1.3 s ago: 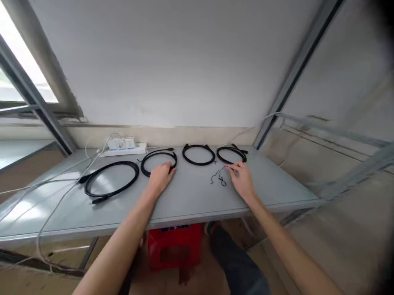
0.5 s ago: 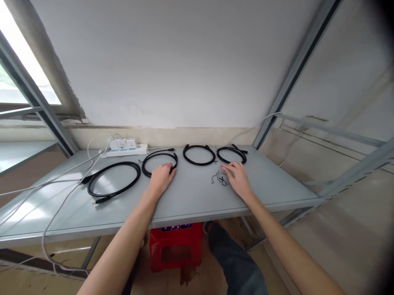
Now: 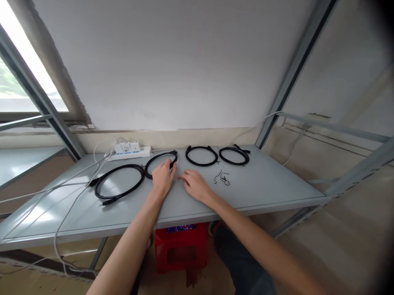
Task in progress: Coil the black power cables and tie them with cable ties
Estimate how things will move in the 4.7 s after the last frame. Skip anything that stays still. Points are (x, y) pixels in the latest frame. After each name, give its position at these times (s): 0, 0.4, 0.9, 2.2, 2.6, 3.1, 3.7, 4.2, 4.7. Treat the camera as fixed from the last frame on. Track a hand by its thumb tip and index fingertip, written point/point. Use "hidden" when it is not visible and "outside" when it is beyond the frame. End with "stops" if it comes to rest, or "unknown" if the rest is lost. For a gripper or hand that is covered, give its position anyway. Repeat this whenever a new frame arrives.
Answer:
coiled black power cable: (161, 164) (157, 150) (158, 153) (167, 157) (165, 162) (163, 163) stops
left hand: (175, 164)/(172, 166) (156, 155)/(157, 160) (148, 152)/(148, 166) (157, 162)/(147, 153) (173, 167)/(175, 165) (175, 168)/(174, 166) stops
right hand: (184, 180)/(178, 180) (169, 167)/(170, 154) (172, 156)/(176, 149) (181, 158)/(182, 161) (176, 158)/(177, 164) (175, 160)/(177, 168) (176, 161)/(175, 166) (177, 164)/(176, 167) (179, 159)/(176, 165)

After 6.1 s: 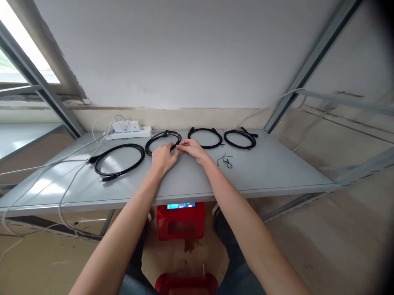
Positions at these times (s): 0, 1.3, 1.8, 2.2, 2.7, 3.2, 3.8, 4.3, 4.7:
right hand: (174, 147)/(178, 148) (178, 150)/(179, 150) (178, 150)/(179, 151) (178, 150)/(179, 151) (178, 151)/(179, 151) (178, 150)/(179, 151) (179, 150)/(179, 151) (181, 148)/(180, 150) (182, 145)/(180, 147)

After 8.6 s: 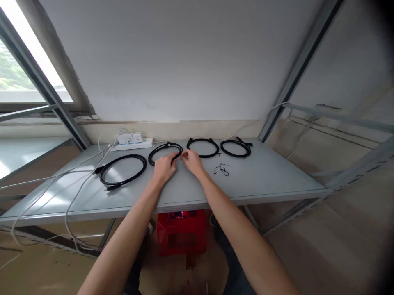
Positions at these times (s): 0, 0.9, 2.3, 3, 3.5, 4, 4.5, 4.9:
left hand: (176, 159)/(178, 154) (176, 160)/(178, 153) (175, 159)/(178, 153) (176, 160)/(177, 155) (177, 157)/(176, 155) (176, 160)/(174, 158) stops

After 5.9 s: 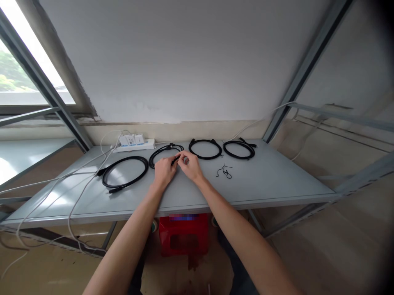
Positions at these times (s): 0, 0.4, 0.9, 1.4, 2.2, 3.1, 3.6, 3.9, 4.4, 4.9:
coiled black power cable: (205, 149) (205, 149) (205, 149) (205, 149) (205, 149) (205, 149) (205, 149) (205, 149) (204, 150) (190, 149)
thin black twist tie: (179, 156) (179, 156) (180, 156) (180, 158) (213, 154) (228, 167) stops
right hand: (181, 160)/(179, 161) (181, 160)/(182, 163) (183, 159)/(181, 159) (183, 157)/(186, 160) (213, 156)/(213, 159) (233, 167)/(230, 164) (244, 167)/(240, 163) (196, 172)/(188, 167) (191, 153)/(192, 152) (186, 151)/(182, 152)

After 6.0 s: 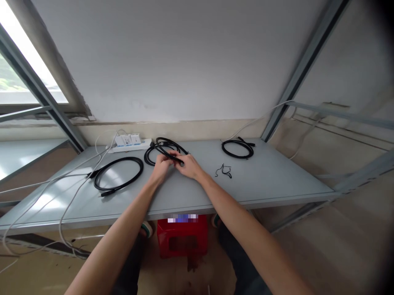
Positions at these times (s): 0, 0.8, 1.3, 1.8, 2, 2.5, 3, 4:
coiled black power cable: (172, 151) (171, 151) (172, 150) (173, 150) (171, 151) (171, 151) (173, 149) (180, 148)
right hand: (176, 163)/(171, 162) (177, 163)/(173, 164) (177, 163)/(173, 164) (179, 162)/(176, 165) (178, 164)/(174, 167) (176, 166)/(173, 168) (177, 164)/(175, 167) (186, 157)/(181, 157)

